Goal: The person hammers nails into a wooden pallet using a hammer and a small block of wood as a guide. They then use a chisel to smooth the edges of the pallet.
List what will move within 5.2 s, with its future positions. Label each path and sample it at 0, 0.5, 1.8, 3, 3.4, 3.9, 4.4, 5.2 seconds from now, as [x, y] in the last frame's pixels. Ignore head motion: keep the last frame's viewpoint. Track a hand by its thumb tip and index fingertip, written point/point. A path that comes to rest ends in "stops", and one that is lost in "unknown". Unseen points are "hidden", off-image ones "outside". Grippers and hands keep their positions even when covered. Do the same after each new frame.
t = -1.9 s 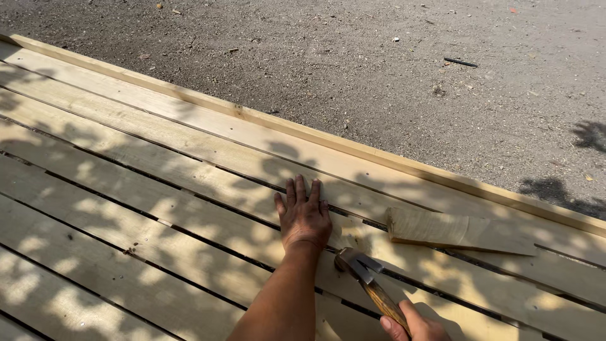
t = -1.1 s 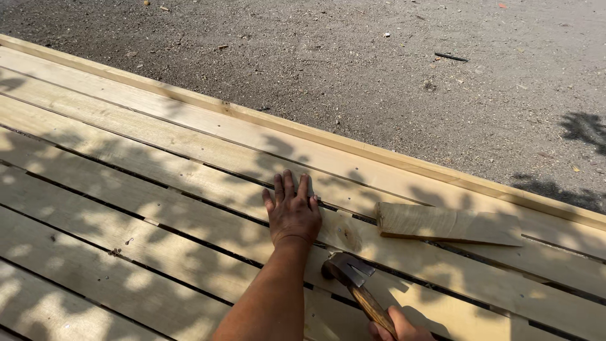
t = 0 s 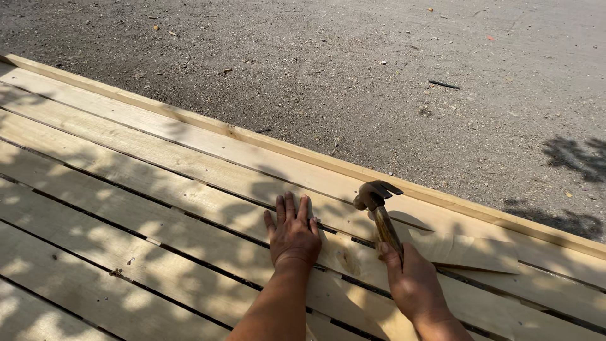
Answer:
claw hammer with wooden handle: [382, 218] [376, 239] [379, 291] [402, 273] [412, 274] [404, 238] [411, 120] [439, 72]
wooden wedge block: [447, 252] [447, 252] [454, 249] [402, 165] [376, 153] [366, 144] [372, 145] [374, 143]
left hand: [313, 219]/[303, 195] [314, 221]/[304, 201] [388, 253]/[375, 232] [365, 155]/[370, 127] [348, 142]/[352, 125] [354, 139]/[347, 110] [371, 138]/[354, 110] [371, 138]/[356, 110]
right hand: [385, 247]/[389, 257] [378, 263]/[387, 286] [386, 317]/[387, 324] [405, 295]/[403, 305] [416, 295]/[414, 309] [408, 261]/[414, 281] [410, 154]/[425, 164] [426, 119]/[433, 132]

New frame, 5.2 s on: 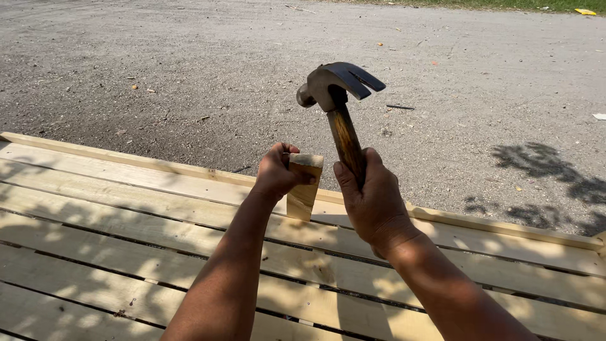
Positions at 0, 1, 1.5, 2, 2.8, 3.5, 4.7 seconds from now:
claw hammer with wooden handle: [342, 128] [378, 207] [348, 252] [356, 240] [333, 165] [336, 159] [325, 161]
left hand: [313, 177]/[298, 154] [325, 150]/[310, 151] [320, 166]/[315, 176] [313, 150]/[306, 161] [290, 208]/[282, 200] [294, 246]/[294, 229] [295, 249]/[295, 228]
right hand: [336, 168]/[349, 175] [373, 232]/[378, 245] [351, 278]/[355, 280] [365, 266]/[368, 280] [345, 195]/[352, 206] [346, 186]/[354, 198] [340, 188]/[355, 201]

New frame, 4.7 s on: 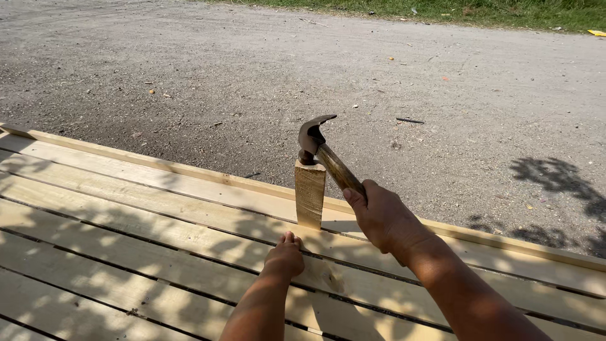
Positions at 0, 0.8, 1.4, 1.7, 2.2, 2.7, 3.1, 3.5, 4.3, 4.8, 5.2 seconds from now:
claw hammer with wooden handle: [330, 162] [328, 150] [325, 145] [319, 158] [330, 159] [325, 158] [328, 161] [332, 163] [327, 146] [320, 144] [220, 185]
left hand: [296, 253]/[297, 233] [295, 257]/[296, 235] [297, 259]/[298, 236] [297, 257]/[298, 234] [309, 197]/[283, 163] [315, 193]/[305, 154] [311, 197]/[311, 158] [308, 208]/[314, 161] [320, 213]/[307, 163] [268, 226]/[267, 187] [221, 233]/[208, 194]
right hand: [345, 190]/[359, 204] [349, 176]/[363, 186] [347, 172]/[361, 185] [334, 174]/[350, 185] [344, 187]/[361, 198] [335, 187]/[353, 202] [339, 191]/[357, 201] [344, 196]/[359, 207] [341, 173]/[360, 181] [332, 166]/[351, 177] [242, 210]/[268, 213]

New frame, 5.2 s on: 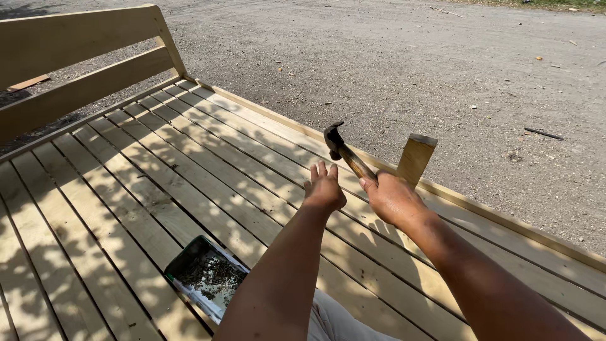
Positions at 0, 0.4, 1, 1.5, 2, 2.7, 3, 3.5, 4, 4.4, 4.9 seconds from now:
claw hammer with wooden handle: [349, 157] [278, 195] [223, 245] [282, 225] [354, 212] [346, 209] [350, 208] [372, 213] [447, 223] [448, 221] [432, 231]
cut-open metal tin of nails: [208, 278] [208, 278] [234, 280] [263, 244] [296, 218] [308, 219] stops
left hand: [335, 194]/[332, 164] [274, 223]/[267, 194] [238, 262]/[222, 252] [285, 250]/[284, 231] [313, 218]/[313, 216] [310, 214]/[308, 213] [299, 220]/[302, 217] [332, 205]/[338, 207] [406, 212]/[404, 208] [404, 217]/[402, 215] [407, 220]/[405, 218]
right hand: [362, 179]/[378, 187] [291, 213]/[309, 218] [238, 256]/[258, 256] [294, 238]/[311, 243] [361, 223]/[373, 233] [358, 224]/[369, 234] [361, 224]/[374, 235] [382, 228]/[393, 237] [455, 238]/[460, 253] [451, 235]/[456, 252] [437, 246]/[443, 262]

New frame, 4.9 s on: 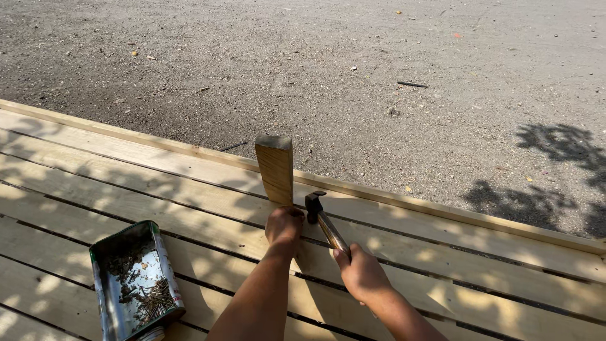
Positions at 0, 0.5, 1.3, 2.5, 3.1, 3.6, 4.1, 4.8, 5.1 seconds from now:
claw hammer with wooden handle: [328, 228] [328, 231] [328, 233] [324, 230] [319, 220] [329, 227] [326, 216] [336, 227] [350, 168]
left hand: [302, 215]/[300, 213] [300, 213]/[302, 213] [299, 211]/[302, 212] [298, 220]/[297, 218] [274, 170]/[264, 139] [304, 155]/[294, 148] [300, 165]/[292, 161] [308, 161]/[300, 154] [308, 161]/[302, 155]
right hand: [335, 249]/[347, 263] [336, 255]/[344, 269] [334, 255]/[343, 267] [332, 252]/[341, 265] [325, 243]/[336, 253] [334, 247]/[342, 263] [331, 237]/[341, 251] [340, 243]/[350, 261] [347, 206]/[349, 217]

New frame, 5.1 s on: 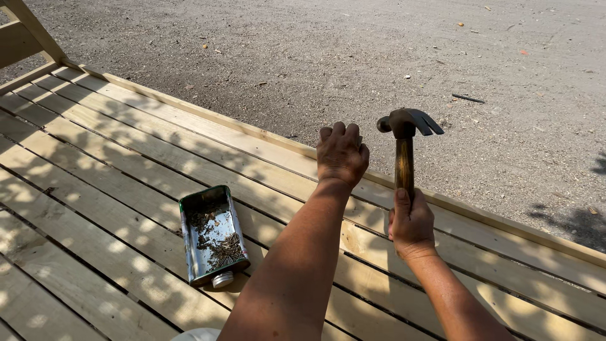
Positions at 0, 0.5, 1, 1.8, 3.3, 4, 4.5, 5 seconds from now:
claw hammer with wooden handle: [404, 159] [395, 185] [376, 213] [370, 226] [388, 200] [376, 226] [369, 247] [367, 248]
right hand: [398, 196]/[395, 209] [393, 215]/[393, 227] [379, 230]/[386, 245] [376, 249]/[386, 260] [389, 223]/[392, 240] [380, 247]/[386, 266] [374, 268]/[382, 281] [376, 270]/[382, 281]

